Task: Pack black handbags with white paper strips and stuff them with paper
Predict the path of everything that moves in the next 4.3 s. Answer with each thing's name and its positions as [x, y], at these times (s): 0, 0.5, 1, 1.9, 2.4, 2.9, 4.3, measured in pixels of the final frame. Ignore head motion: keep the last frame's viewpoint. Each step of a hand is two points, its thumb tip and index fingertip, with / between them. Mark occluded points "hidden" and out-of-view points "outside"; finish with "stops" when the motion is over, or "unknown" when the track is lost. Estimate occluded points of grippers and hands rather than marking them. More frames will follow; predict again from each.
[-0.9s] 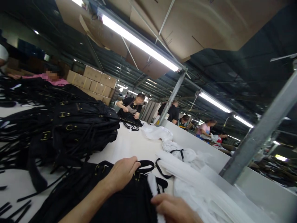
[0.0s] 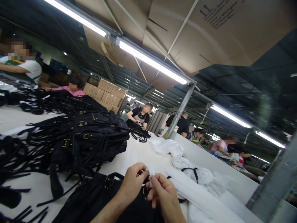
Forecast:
black handbag: [114, 206] [114, 205] [115, 205] [118, 207] [123, 206] [123, 208] outside
narrow white paper strip: [151, 173] [147, 175] [147, 174] [147, 172] [148, 144] [147, 136] [132, 162]
wide white paper strip: [131, 156] [131, 156] [131, 156] [131, 156] [131, 156] [131, 156] [142, 188]
left hand: [148, 171]/[149, 178] [144, 167]/[144, 171] [143, 168]/[145, 172] [142, 168]/[145, 172] [134, 163]/[142, 153] [130, 191]/[133, 185] [115, 201]/[125, 180]
right hand: [150, 176]/[148, 184] [146, 174]/[147, 182] [146, 168]/[147, 178] [149, 158]/[150, 165] [155, 129]/[157, 135] [154, 121]/[152, 125] [139, 204]/[136, 201]

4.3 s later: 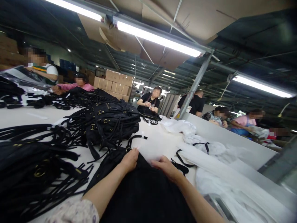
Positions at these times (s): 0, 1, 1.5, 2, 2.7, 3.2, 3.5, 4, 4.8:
black handbag: [142, 192] [143, 219] outside outside outside [143, 197] [143, 195] [141, 193] [138, 195]
wide white paper strip: [152, 152] [143, 192] [143, 199] [144, 141] stops
left hand: [134, 163]/[140, 150] outside outside outside outside [122, 210]/[112, 204] [126, 201]/[120, 197] [146, 200]/[143, 198] [144, 218]/[149, 212]
right hand: [151, 162]/[149, 161] outside/[149, 218] outside outside outside [161, 209]/[168, 209] [159, 208]/[166, 207] outside/[158, 200] outside/[182, 209]

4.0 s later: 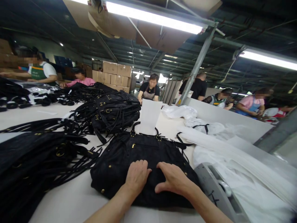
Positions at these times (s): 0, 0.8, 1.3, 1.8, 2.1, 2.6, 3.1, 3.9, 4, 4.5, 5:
black handbag: [144, 166] [141, 168] [139, 167] [139, 167] [139, 168] [138, 167] [145, 169] [146, 171] [147, 171] stops
left hand: [148, 170]/[146, 169] [146, 182]/[150, 178] [147, 180]/[150, 181] [149, 193]/[156, 191] [146, 205]/[158, 195] [153, 207]/[171, 201] [158, 212]/[161, 209] [100, 189]/[101, 181] [99, 190]/[102, 178] [112, 210]/[121, 202] [98, 198]/[101, 201]
right hand: [156, 189]/[158, 170] [190, 198]/[178, 175] [178, 189]/[175, 181] [190, 201]/[175, 190] [201, 217]/[180, 199] [214, 217]/[186, 194] [147, 184]/[143, 167] [145, 196]/[135, 177] [145, 195]/[134, 180] [145, 194]/[133, 180] [149, 198]/[130, 194]

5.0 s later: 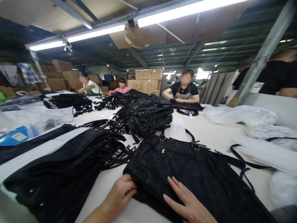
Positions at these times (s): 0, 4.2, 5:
black handbag: [186, 181] [174, 174] [179, 186]
wide white paper strip: [178, 129] [178, 161] [180, 176]
left hand: [135, 189]/[137, 193] [190, 199]/[196, 198] [176, 209]/[175, 213]
right hand: [187, 214]/[164, 199] [189, 187]/[182, 179] outside/[186, 211]

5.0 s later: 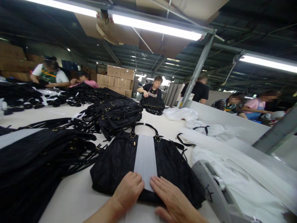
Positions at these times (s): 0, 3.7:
left hand: [142, 186]/[141, 190] [143, 188]/[146, 179]
right hand: [157, 210]/[149, 184] [156, 189]/[150, 181]

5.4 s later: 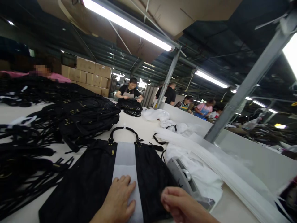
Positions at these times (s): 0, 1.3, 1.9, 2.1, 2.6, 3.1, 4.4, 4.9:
black handbag: [116, 183] [118, 179] [118, 181] [117, 183] [114, 179] [115, 180] [121, 177] [121, 177]
wide white paper strip: [126, 170] [126, 166] [125, 168] [126, 168] [126, 168] [126, 169] [125, 164] [126, 164]
piece of clear tape: [163, 193] [134, 164] [135, 165] [135, 165] [135, 165] [135, 165] hidden hidden
piece of clear tape: hidden hidden hidden hidden [204, 191] outside [118, 167] [118, 170]
left hand: [134, 202]/[138, 185] [140, 200]/[138, 183] [138, 200]/[137, 184] [129, 199]/[130, 179] [129, 194]/[129, 191] [129, 196]/[130, 189] [128, 189]/[128, 191] [128, 195]/[127, 189]
right hand: [164, 199]/[167, 205] [136, 161]/[138, 160] [139, 154]/[139, 157] [169, 155]/[170, 159] [199, 182]/[202, 192] [221, 219]/outside [118, 164]/[119, 166] [119, 166]/[123, 160]

